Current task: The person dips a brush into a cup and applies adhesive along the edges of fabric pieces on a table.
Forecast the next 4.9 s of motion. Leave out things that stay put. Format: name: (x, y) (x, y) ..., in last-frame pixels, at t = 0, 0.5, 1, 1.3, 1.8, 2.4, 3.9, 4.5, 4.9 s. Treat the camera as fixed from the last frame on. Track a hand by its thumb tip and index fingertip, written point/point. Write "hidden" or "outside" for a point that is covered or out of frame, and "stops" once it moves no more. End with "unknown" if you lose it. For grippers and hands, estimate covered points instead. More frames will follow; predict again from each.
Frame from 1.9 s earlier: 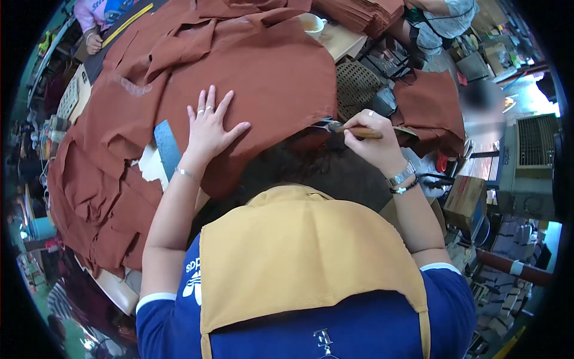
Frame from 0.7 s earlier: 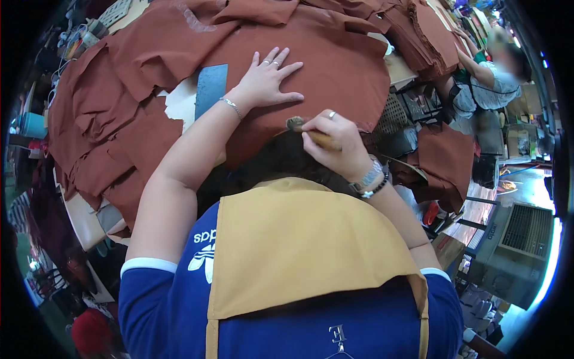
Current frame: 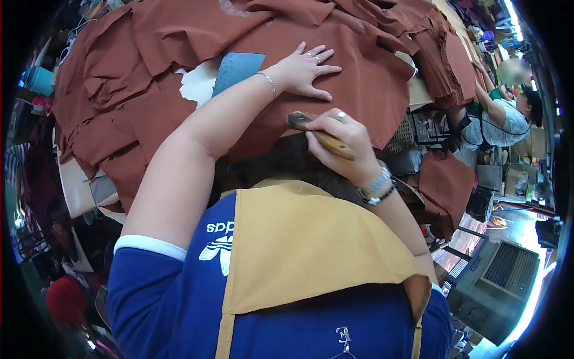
wooden-handled brush: (319, 136) (312, 137) (407, 114) (388, 91) (365, 74) (398, 112) (392, 130) (451, 114) (435, 144)
rust-brown fabric piece: (327, 90) (334, 76) (321, 71) (158, 146) (186, 261) (185, 241) hidden hidden hidden
rust-brown fabric piece: hidden hidden hidden hidden hidden (111, 125) (318, 86) (351, 43) (334, 61)
left hand: (326, 100)/(338, 68) (326, 84)/(319, 43) (269, 46)/(262, 49) (82, 167)/(89, 153) (200, 305)/(206, 299) (116, 122)/(97, 119) (288, 90)/(276, 61) outside (205, 61)/(215, 59)
right hand: (312, 137)/(314, 127) (306, 138)/(303, 129) (404, 115)/(403, 108) (388, 91)/(384, 82) (361, 75)/(358, 67) (396, 112)/(396, 105) (353, 139)/(384, 128) (441, 107)/(446, 106) (436, 140)/(430, 139)

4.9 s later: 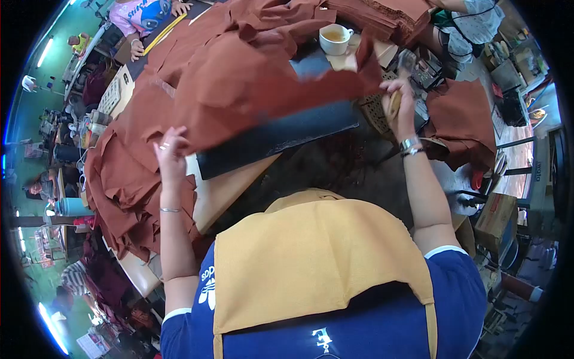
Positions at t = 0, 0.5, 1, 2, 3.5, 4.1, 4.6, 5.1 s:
wooden-handled brush: (400, 86) (400, 142) (394, 107) (463, 116) (401, 100) (385, 131) (365, 130) (389, 133)
rust-brown fabric piece: (251, 90) (271, 118) (248, 131) (281, 112) (275, 110) (280, 116) (281, 115) (281, 109)
left hand: (177, 147)/(181, 142) (252, 121)/(229, 105) (235, 148)/(218, 125) (285, 144)/(272, 109) (277, 142)/(261, 104) (281, 139)/(267, 101) (288, 128)/(279, 89) (298, 108)/(302, 72)
right hand: (398, 82)/(392, 85) (395, 148)/(392, 149) (377, 105)/(385, 102) (453, 106)/(454, 103) (399, 100)/(397, 95) (376, 133)/(378, 127) (361, 135)/(362, 130) (383, 136)/(383, 130)

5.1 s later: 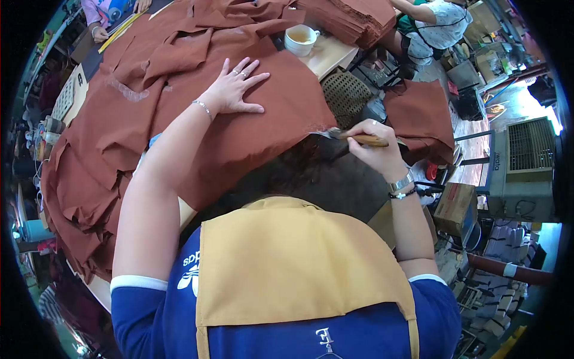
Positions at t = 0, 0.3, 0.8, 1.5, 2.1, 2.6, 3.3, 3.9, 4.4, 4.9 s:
wooden-handled brush: (357, 137) (353, 143) (337, 145) (317, 151) (271, 157) (286, 162) (262, 164) (263, 169) (283, 160) (333, 117)
rust-brown fabric piece: (242, 112) (251, 109) (246, 106) (248, 105) (249, 104) (251, 107) (257, 103) (253, 101) stops
left hand: (260, 111)/(266, 73) (268, 104)/(279, 67) (235, 146)/(223, 111) unknown
right hand: (350, 140)/(351, 134) (349, 147)/(349, 141) (337, 148)/(338, 142) (313, 153)/(314, 147) (268, 161)/(269, 154) (278, 164)/(278, 158) (260, 168)/(256, 160) (261, 173)/(256, 166) (279, 164)/(274, 158) (332, 114)/(328, 108)

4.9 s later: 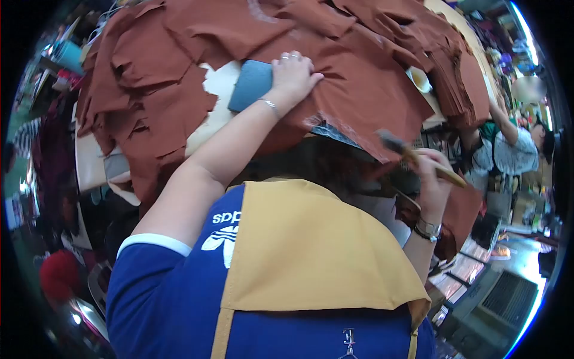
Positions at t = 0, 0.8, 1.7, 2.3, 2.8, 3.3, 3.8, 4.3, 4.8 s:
wooden-handled brush: (420, 159) (380, 63) (413, 110) (441, 174) (407, 140) (386, 127) (370, 117) (449, 128) (420, 154)
rust-brown fabric piece: (350, 99) (114, 194) (184, 233) hidden hidden hidden hidden hidden hidden
rust-brown fabric piece: hidden hidden (134, 66) (298, 43) (326, 77) (317, 79) (338, 68) (375, 54) (350, 83)
left hand: (321, 77)/(307, 69) (96, 266)/(96, 255) (134, 88)/(111, 86) (322, 128)/(323, 108) (289, 66)/(290, 53) (264, 58)/(249, 48) (298, 14)/(299, 21) (173, 5)/(183, 6) (302, 93)/(316, 77)
right hand: (422, 156)/(421, 150) (400, 65)/(380, 58) (424, 110)/(412, 99) (442, 166)/(441, 157) (389, 134)/(400, 132) (359, 129)/(381, 124) (346, 123)/(366, 111) (437, 126)/(443, 122) (417, 158)/(416, 153)

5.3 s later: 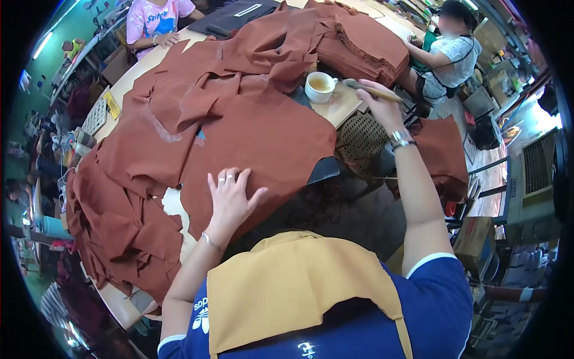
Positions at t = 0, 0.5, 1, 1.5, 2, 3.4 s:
wooden-handled brush: (372, 90) (336, 68) (374, 131) (354, 183) (366, 171) (345, 179)
rust-brown fabric piece: (256, 153) (252, 163) (259, 161) (267, 156) (275, 151) (263, 153)
left hand: (264, 194)/(248, 166) (263, 198)/(249, 170) (267, 190)/(257, 159) unknown
right hand: (359, 92)/(359, 81) (322, 74)/(327, 71) (368, 127)/(361, 125) (347, 184)/(347, 178) (355, 173)/(354, 168) (337, 179)/(335, 172)

